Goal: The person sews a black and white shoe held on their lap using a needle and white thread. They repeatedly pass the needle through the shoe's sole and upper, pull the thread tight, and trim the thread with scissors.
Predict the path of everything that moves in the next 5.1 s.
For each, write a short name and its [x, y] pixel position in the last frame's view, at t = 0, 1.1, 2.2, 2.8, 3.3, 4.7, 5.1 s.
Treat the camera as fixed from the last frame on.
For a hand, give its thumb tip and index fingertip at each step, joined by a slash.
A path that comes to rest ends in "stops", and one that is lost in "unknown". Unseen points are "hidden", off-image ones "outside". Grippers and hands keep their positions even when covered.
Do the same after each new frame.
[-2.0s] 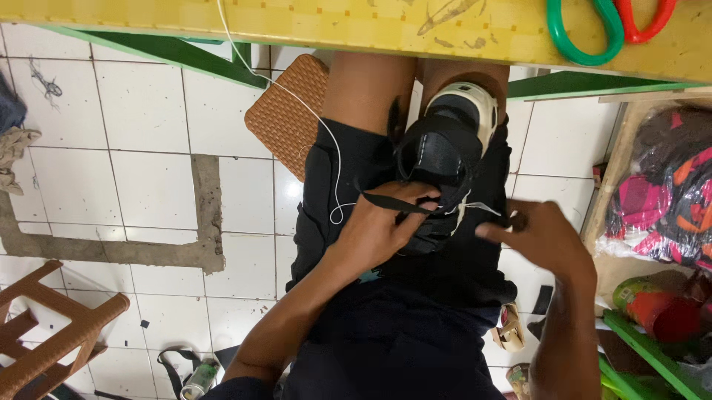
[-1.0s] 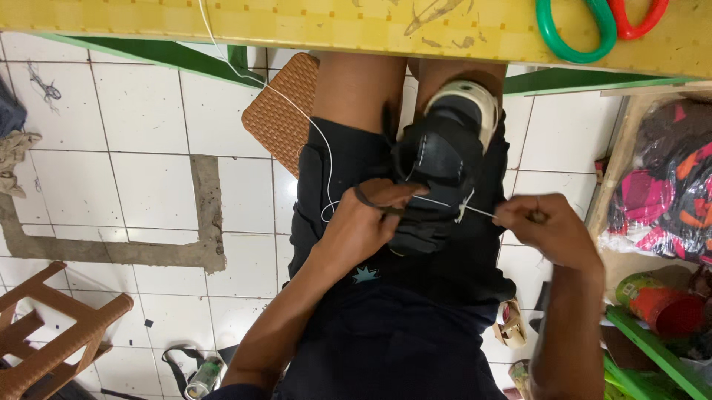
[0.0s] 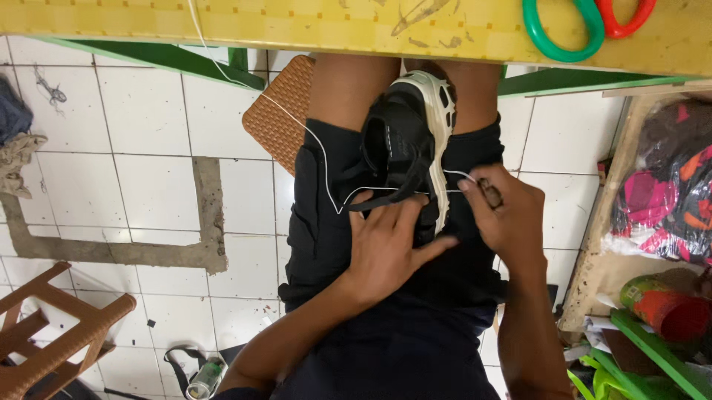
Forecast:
white thread: [338, 207] [315, 163] stops
stitching awl needle: [489, 193] [467, 240] [455, 217] [444, 207] [446, 212] hidden hidden
left hand: [450, 242]/[425, 205] [419, 248]/[401, 221] [419, 239]/[412, 222] [418, 239]/[410, 220] [420, 242]/[413, 223] stops
right hand: [464, 183]/[468, 181] [458, 235]/[430, 215] [457, 215]/[413, 192] [433, 202]/[405, 193] [432, 211]/[415, 198] [435, 210]/[424, 207] [432, 212]/[431, 211]

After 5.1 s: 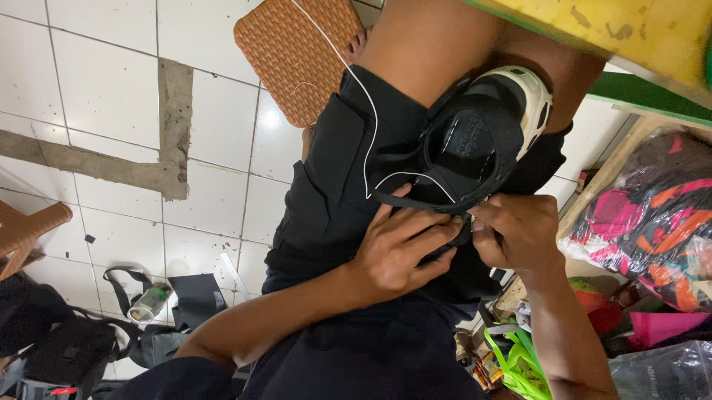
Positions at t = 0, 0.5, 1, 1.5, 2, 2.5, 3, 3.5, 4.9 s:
black and white sandal: [472, 156] [480, 160] [482, 158] [505, 159] [498, 161] [476, 165] stops
white thread: [366, 167] [365, 173] [403, 159] [410, 162] [422, 163] [432, 162] [428, 164] [433, 168] [434, 153]
stitching awl needle: hidden hidden hidden hidden [540, 240] [530, 294] [535, 286] [536, 258] hidden
left hand: [457, 245]/[462, 230] [453, 225]/[446, 221] [470, 227]/[474, 227] [481, 226]/[501, 195] [475, 220]/[483, 214] [434, 213]/[474, 207] [424, 219]/[463, 206] [441, 216]/[459, 202] [412, 213]/[448, 199]
right hand: [475, 218]/[470, 214] [496, 224]/[496, 219] [486, 218]/[489, 214] [501, 210]/[523, 232] [551, 235]/[541, 238] [489, 308]/[510, 271] [488, 282]/[525, 245] [500, 232]/[528, 224] [458, 250]/[500, 197]

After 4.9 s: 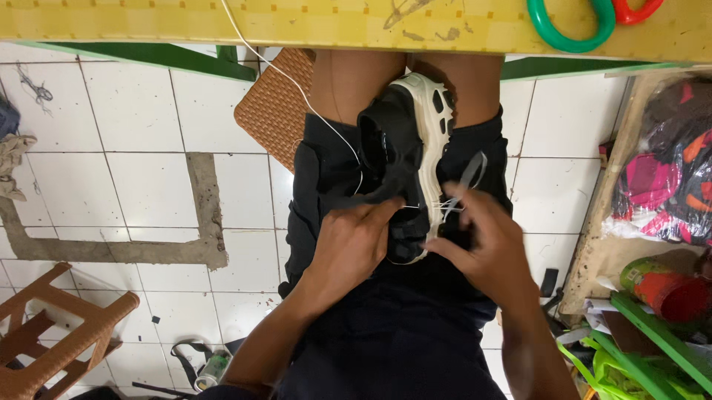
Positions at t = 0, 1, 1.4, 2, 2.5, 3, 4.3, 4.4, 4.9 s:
white thread: [358, 164] [318, 161] stops
left hand: [375, 220]/[401, 201] [392, 218]/[405, 201] [389, 216]/[406, 204] [395, 239]/[392, 205] [415, 245]/[394, 225] [415, 241]/[394, 222] [415, 240]/[398, 222] [416, 240]/[398, 220] [414, 237]/[404, 220]
right hand: [424, 244]/[446, 188] [412, 239]/[435, 216] [412, 236]/[435, 225] [420, 241]/[436, 223] [512, 213]/[514, 175] [446, 245]/[424, 220] [452, 230]/[426, 213] [451, 230]/[425, 213] [444, 227]/[424, 213]

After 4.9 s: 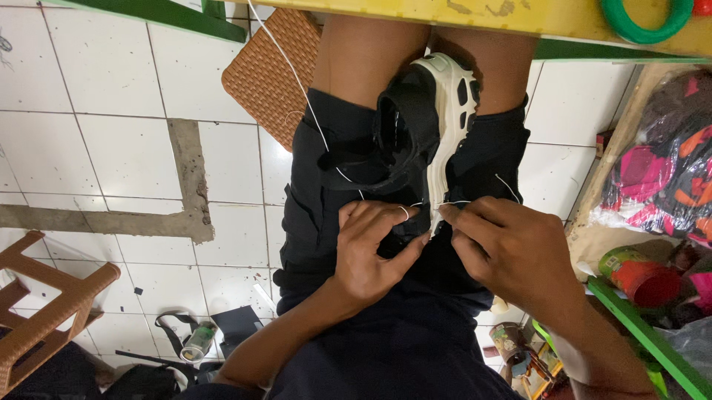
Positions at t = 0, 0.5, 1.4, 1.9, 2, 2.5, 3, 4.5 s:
black and white sandal: [423, 150] [427, 145] [431, 145] [439, 147] [439, 146] [438, 147] [455, 150] [431, 162]
white thread: [325, 147] [329, 150] [332, 158] [339, 158] [340, 156] [376, 156] [380, 159] [369, 151]
left hand: [428, 234]/[417, 216] [434, 241]/[421, 219] [426, 232]/[425, 226] [406, 214]/[413, 209] [409, 215]/[411, 212] [428, 221]/[436, 219] [437, 219]/[446, 220] [406, 210]/[382, 248]
right hand: [460, 224]/[440, 209] [472, 219]/[434, 186] [453, 208]/[431, 200] [468, 208]/[468, 203] [471, 210]/[469, 205] [468, 212]/[470, 206] [476, 199]/[503, 208] [465, 227]/[494, 189]

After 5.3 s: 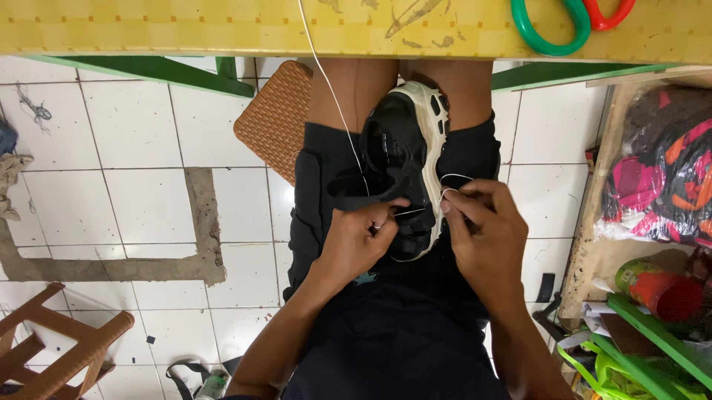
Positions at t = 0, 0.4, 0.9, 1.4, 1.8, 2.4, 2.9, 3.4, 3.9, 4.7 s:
black and white sandal: [409, 169] [407, 172] [409, 170] [407, 164] [408, 164] [411, 164] [398, 176] [383, 165] [383, 162] [389, 164]
white thread: [358, 164] [360, 166] [357, 167] [352, 177] [346, 166] [344, 160] [343, 195] [327, 186] [323, 193] [323, 193]
stitching awl needle: [474, 222] [465, 225] [453, 229] [443, 233] [445, 233] [448, 232] [457, 234] [435, 233] [440, 238] [449, 246]
left hand: [391, 210]/[379, 243] [391, 206]/[382, 237] [347, 229]/[388, 200] [319, 197]/[313, 209] [394, 209]/[409, 189] [390, 213]/[415, 210] [330, 224]/[304, 224] [378, 257]/[378, 254] [367, 257]/[372, 245] [376, 259]/[381, 242]
right hand: [446, 198]/[446, 190] [451, 209]/[445, 214] [466, 227]/[480, 186] [412, 234]/[461, 252] [417, 234]/[439, 204] [416, 232]/[439, 227] [424, 228]/[440, 234] [411, 239]/[407, 230] [448, 241]/[438, 194] [427, 236]/[405, 215]

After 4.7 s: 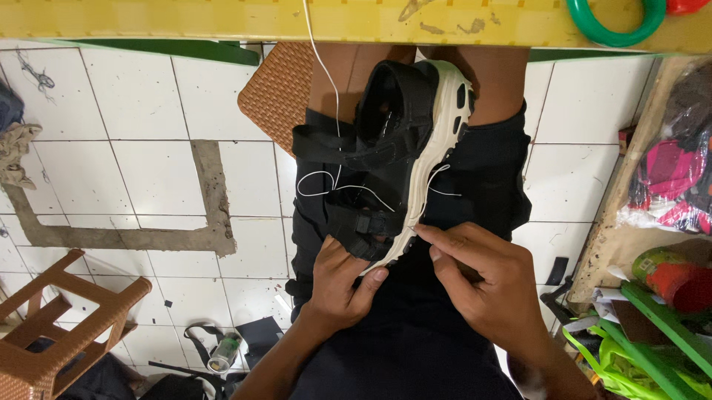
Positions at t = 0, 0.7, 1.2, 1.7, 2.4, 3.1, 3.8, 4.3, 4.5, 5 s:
black and white sandal: [400, 164] [408, 168] [425, 174] [487, 205] [431, 164] [428, 157] [464, 166] [473, 175] [469, 180] [461, 184]
stitching awl needle: [463, 264] [454, 244] hidden hidden [491, 231] hidden hidden hidden hidden hidden
left hand: [381, 269]/[388, 247] [397, 271]/[402, 249] [403, 271]/[407, 258] [403, 283]/[421, 268] [425, 310]/[426, 262] [433, 264]/[459, 245] [480, 269]/[483, 248] [475, 299]/[473, 284] [475, 309]/[475, 298] [474, 321]/[469, 310]
right hand: [439, 250]/[415, 226] [445, 244]/[416, 198] [430, 241]/[421, 232] [465, 272]/[461, 254] [468, 232]/[474, 228] [472, 214]/[470, 214] [490, 217]/[482, 223] [492, 237]/[502, 258] [493, 247]/[497, 256] [496, 252]/[481, 243]

